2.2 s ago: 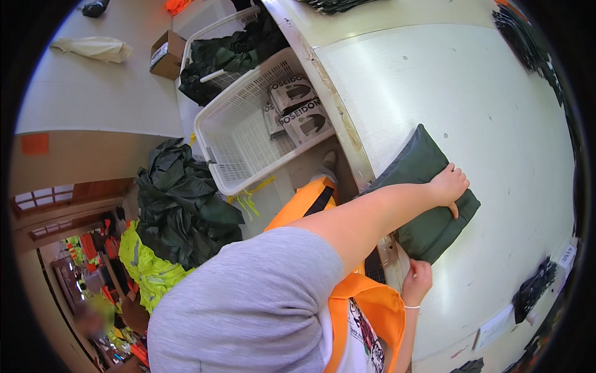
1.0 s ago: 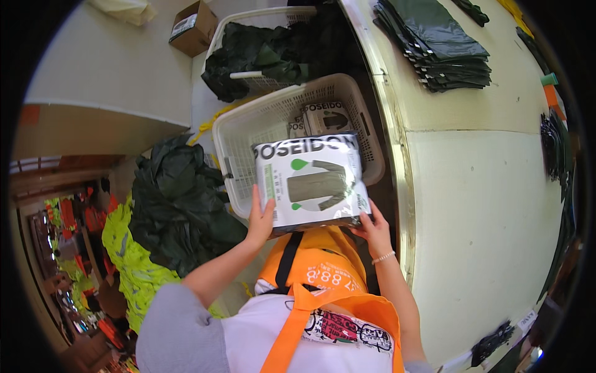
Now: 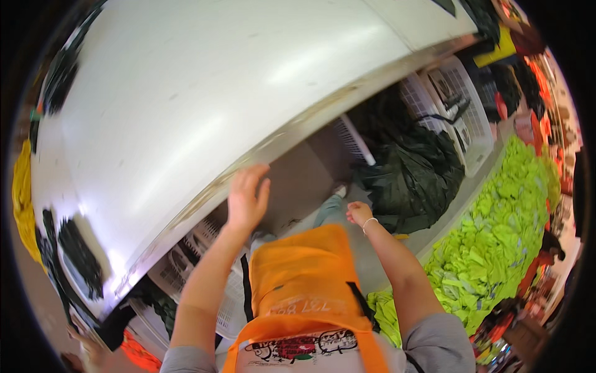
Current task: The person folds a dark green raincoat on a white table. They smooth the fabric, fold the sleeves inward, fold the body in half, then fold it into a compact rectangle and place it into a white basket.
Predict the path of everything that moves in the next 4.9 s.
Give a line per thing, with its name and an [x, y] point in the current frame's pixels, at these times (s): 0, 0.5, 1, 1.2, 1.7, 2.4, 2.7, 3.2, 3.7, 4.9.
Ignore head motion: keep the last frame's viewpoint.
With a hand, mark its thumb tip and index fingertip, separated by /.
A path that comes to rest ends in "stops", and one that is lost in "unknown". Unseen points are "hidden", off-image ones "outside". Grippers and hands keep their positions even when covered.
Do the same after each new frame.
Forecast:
dark green hooded raincoat: [405, 168] [413, 127] [435, 125] [490, 103] [483, 239] outside outside outside [42, 273] [127, 82]
left hand: [266, 182]/[265, 169] [368, 101]/[359, 63] [358, 108]/[355, 70] [370, 104]/[360, 65] [342, 169]/[320, 148] [223, 245]/[213, 216] [140, 292]/[116, 266] unknown
right hand: [348, 206]/[346, 207] [378, 111]/[380, 111] [452, 127]/[450, 125] [486, 124]/[489, 111] [493, 220]/[521, 186] outside/[212, 349] [293, 272]/[266, 254] unknown

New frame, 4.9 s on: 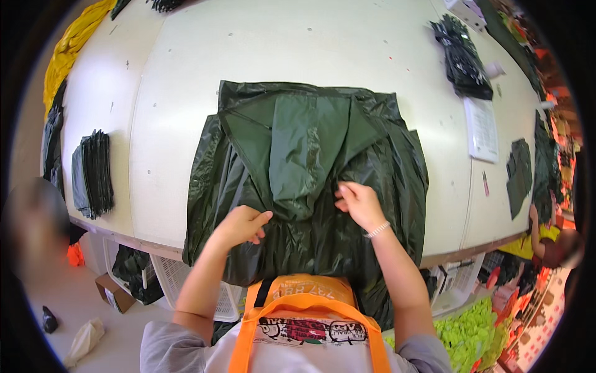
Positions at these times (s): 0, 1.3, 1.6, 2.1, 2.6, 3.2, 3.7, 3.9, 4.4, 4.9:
dark green hooded raincoat: [307, 186] [293, 206] [298, 204] [304, 201] [312, 199] [335, 187] [354, 178] [350, 181] [344, 175] [346, 173]
pink thread snips: [485, 184] [485, 184] [485, 184] [485, 184] [485, 184] [485, 184] [483, 182] [479, 171] [411, 131] [405, 124]
left hand: [270, 214]/[264, 226] [341, 211]/[341, 201] [246, 174]/[218, 149] [306, 190]/[301, 172] [289, 218]/[300, 196] [312, 227]/[301, 211] [381, 132]/[378, 118] [386, 125]/[378, 114] [387, 118]/[382, 116] [387, 114]/[383, 115]
right hand: [341, 187]/[338, 189] [311, 205]/[313, 205] [408, 190]/[393, 179] [396, 147]/[397, 140] [410, 131]/[410, 131] [379, 163]/[382, 159] [484, 189]/[487, 187] [477, 177]/[480, 174] [404, 137]/[408, 136] [397, 131]/[403, 132]

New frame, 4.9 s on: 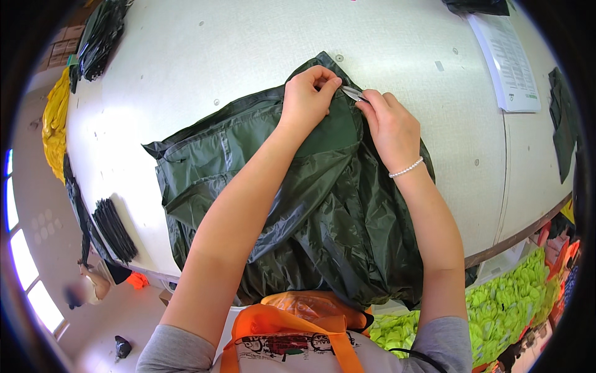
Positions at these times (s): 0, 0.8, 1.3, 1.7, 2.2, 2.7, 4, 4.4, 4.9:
dark green hooded raincoat: [296, 191] [260, 208] [244, 224] [230, 236] [248, 217] [260, 212] [260, 214] [252, 215] [248, 217]
pink thread snips: [358, 96] [477, 161] stops
left hand: [338, 81]/[334, 84] [213, 266]/[210, 271] [183, 195]/[182, 185] [181, 194]/[167, 183] [255, 191]/[260, 163] [261, 230]/[259, 217] [250, 196]/[249, 182] [250, 196]/[253, 182] [254, 193]/[253, 182]
right hand: [359, 105]/[371, 103] [398, 148]/[403, 127] [308, 198]/[324, 180] [274, 172]/[260, 145] [273, 262]/[248, 233] [276, 187]/[295, 185] [256, 165]/[262, 157] [217, 115]/[215, 108] [228, 157]/[225, 148]

